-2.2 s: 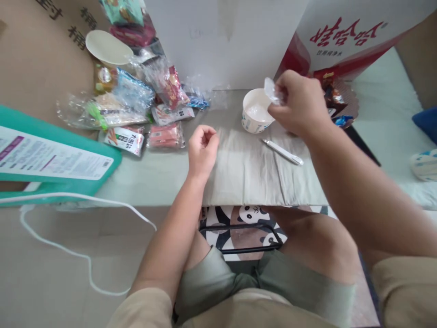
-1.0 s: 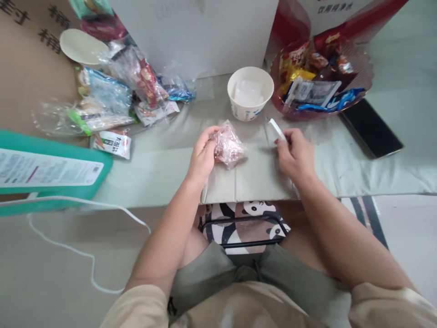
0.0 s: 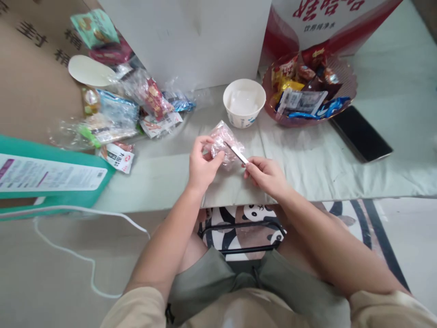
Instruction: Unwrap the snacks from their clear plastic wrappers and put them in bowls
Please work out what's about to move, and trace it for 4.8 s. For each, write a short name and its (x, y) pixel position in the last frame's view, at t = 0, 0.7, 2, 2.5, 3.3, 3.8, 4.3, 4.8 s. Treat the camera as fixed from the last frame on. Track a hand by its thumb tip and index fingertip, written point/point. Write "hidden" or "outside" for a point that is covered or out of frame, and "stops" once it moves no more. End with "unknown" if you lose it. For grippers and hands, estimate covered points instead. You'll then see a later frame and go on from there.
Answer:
white utility knife: (242, 158) (280, 147) (284, 152) stops
pink snack packet: (225, 145) (237, 165) (230, 162) (225, 164) (226, 168) (248, 165) (263, 120) (274, 84)
clear plastic wrap sheet: (225, 143) (235, 163) (223, 159) (214, 169) (214, 184) (216, 178) (225, 175) (219, 190)
left hand: (223, 152)/(211, 144) (224, 151)/(219, 155) (201, 143)/(200, 151) (222, 196)/(217, 204) (197, 129)/(198, 146) (190, 130)/(194, 143) (194, 131)/(196, 145) (203, 147)/(199, 156)
right hand: (243, 164)/(243, 173) (268, 156)/(263, 142) (247, 162)/(242, 151) (243, 179)/(233, 171) (231, 174)/(224, 159) (254, 168)/(251, 153) unknown

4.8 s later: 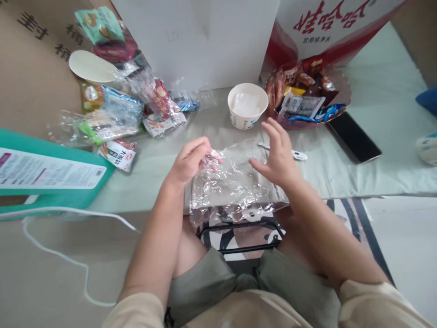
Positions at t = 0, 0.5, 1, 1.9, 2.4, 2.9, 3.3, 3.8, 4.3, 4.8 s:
clear plastic wrap sheet: (229, 187) (236, 166) (231, 170) (224, 167) (237, 150) (242, 165) (237, 162) (236, 162) (227, 163) (225, 158)
left hand: (211, 145)/(206, 155) (212, 149)/(195, 133) (210, 170)/(198, 141) (204, 149)/(191, 141) (210, 148)/(210, 147) (200, 158)/(195, 160) (196, 135)/(197, 148) (196, 142)/(198, 142) (202, 164)/(199, 138) (186, 141)/(187, 123)
right hand: (252, 159)/(256, 127) (265, 154)/(276, 125) (250, 150)/(251, 126) (250, 137)/(258, 140) (270, 142)/(274, 143) (288, 148)/(295, 153) (272, 150)/(277, 142) (270, 159)/(273, 141) (286, 138)/(284, 134) (229, 170)/(235, 168)

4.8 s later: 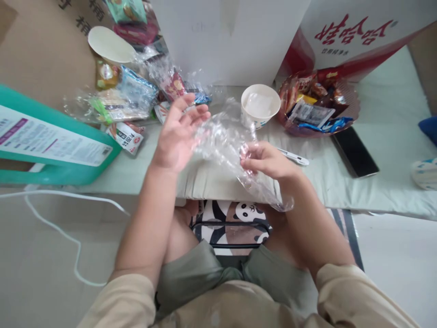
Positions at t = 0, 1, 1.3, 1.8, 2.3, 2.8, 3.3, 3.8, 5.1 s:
clear plastic wrap sheet: (234, 153) (245, 153) (247, 150) (256, 146) (254, 149) (252, 158) (251, 163) (249, 152) (253, 149)
left hand: (202, 131)/(204, 113) (241, 154)/(236, 146) (246, 151)/(243, 153) (242, 153)/(229, 140) (244, 163)/(247, 146) (240, 165)/(237, 167) (245, 161)/(236, 148) (245, 154)/(237, 154) (222, 143)/(223, 137)
right hand: (236, 165)/(241, 164) (246, 151)/(254, 154) (249, 148)/(256, 150) (263, 164)/(269, 146) (266, 162)/(258, 148) (260, 161)/(260, 159) (265, 152)/(269, 143) (264, 150)/(265, 149) (270, 153)/(275, 151)

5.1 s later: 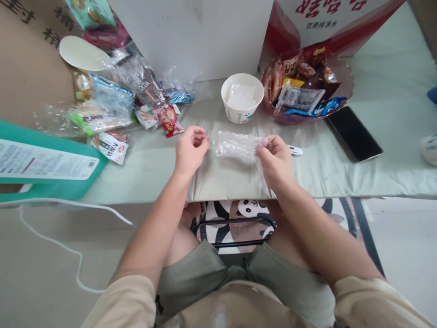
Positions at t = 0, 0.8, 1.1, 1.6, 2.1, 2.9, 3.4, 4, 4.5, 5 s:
clear plastic wrap sheet: (238, 146) (219, 111) (230, 108) (243, 105) (242, 99) stops
red snack packet: (169, 119) (169, 119) (169, 119) (169, 119) (167, 118) (160, 120) (162, 123) (184, 140) stops
dark brown snack in clear wrap: (150, 87) (150, 87) (150, 87) (150, 87) (150, 87) (150, 87) (150, 87) (150, 87) (159, 91) (164, 98)
white biscuit-stick packet: (148, 118) (148, 118) (148, 118) (148, 118) (155, 117) (168, 114) (170, 114) (155, 119) (153, 126) (153, 126)
left hand: (206, 143)/(206, 136) (224, 109)/(219, 108) (242, 107)/(251, 101) (244, 111)/(249, 108) (172, 127)/(152, 114) (174, 133)/(148, 109) (174, 134)/(144, 111) (155, 118)/(147, 115) (165, 96)/(145, 84) (167, 100)/(156, 92)
right hand: (255, 148)/(261, 146) (252, 144)/(253, 146) (253, 143)/(252, 145) (246, 142)/(246, 144) (233, 151)/(234, 153) (228, 160)/(229, 162) (228, 161)/(228, 163) (226, 161)/(227, 164) (226, 160)/(226, 163) (184, 163)/(172, 147)

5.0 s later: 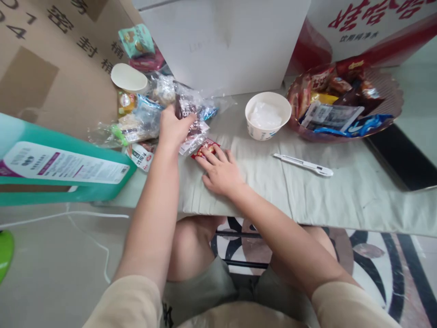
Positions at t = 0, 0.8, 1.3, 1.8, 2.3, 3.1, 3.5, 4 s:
red snack packet: (206, 150) (240, 157) (253, 153) (245, 146) (233, 149) (246, 159) (244, 159) (249, 148)
dark brown snack in clear wrap: (190, 114) (200, 133) (210, 135) (216, 138) (213, 130) (237, 138) (239, 138) (240, 133)
left hand: (193, 114)/(184, 107) (188, 119)/(191, 121) (196, 121)/(207, 124) (210, 128)/(215, 128) (229, 137)/(228, 134) (250, 155)/(243, 142) (252, 154)/(242, 138) (257, 159)/(243, 136)
right hand: (203, 175)/(193, 158) (246, 147)/(239, 148) (265, 141)/(254, 144) (253, 139)/(250, 136) (259, 146)/(259, 145) (246, 167)/(245, 154) (253, 157)/(252, 144) (256, 156)/(252, 155)

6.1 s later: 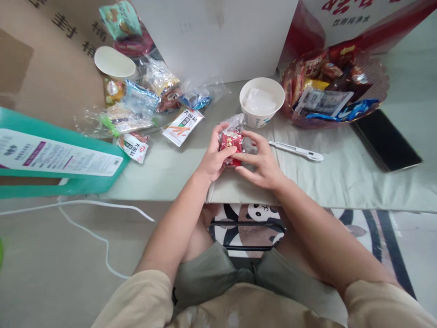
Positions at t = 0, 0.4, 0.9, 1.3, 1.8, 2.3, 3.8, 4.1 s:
white utility knife: (297, 150) (294, 148) (272, 164) (266, 156) (250, 159) (241, 172) (302, 155) (302, 155)
red snack packet: (231, 147) (232, 148) (244, 152) (238, 149) (233, 149) (215, 140) (261, 155) (288, 143)
dark brown snack in clear wrap: (231, 132) (234, 132) (244, 136) (234, 131) (229, 130) (204, 131) hidden (240, 146)
left hand: (238, 149)/(229, 125) (233, 158)/(230, 138) (243, 163)/(242, 143) (236, 157)/(233, 139) (234, 158)/(230, 140) (215, 136)/(200, 124) unknown
right hand: (236, 166)/(230, 157) (299, 153)/(299, 147) (267, 155)/(262, 163) (252, 163)/(257, 170) (245, 164)/(246, 178) (242, 180)/(246, 190) (260, 161)/(256, 152) (297, 144)/(286, 149)

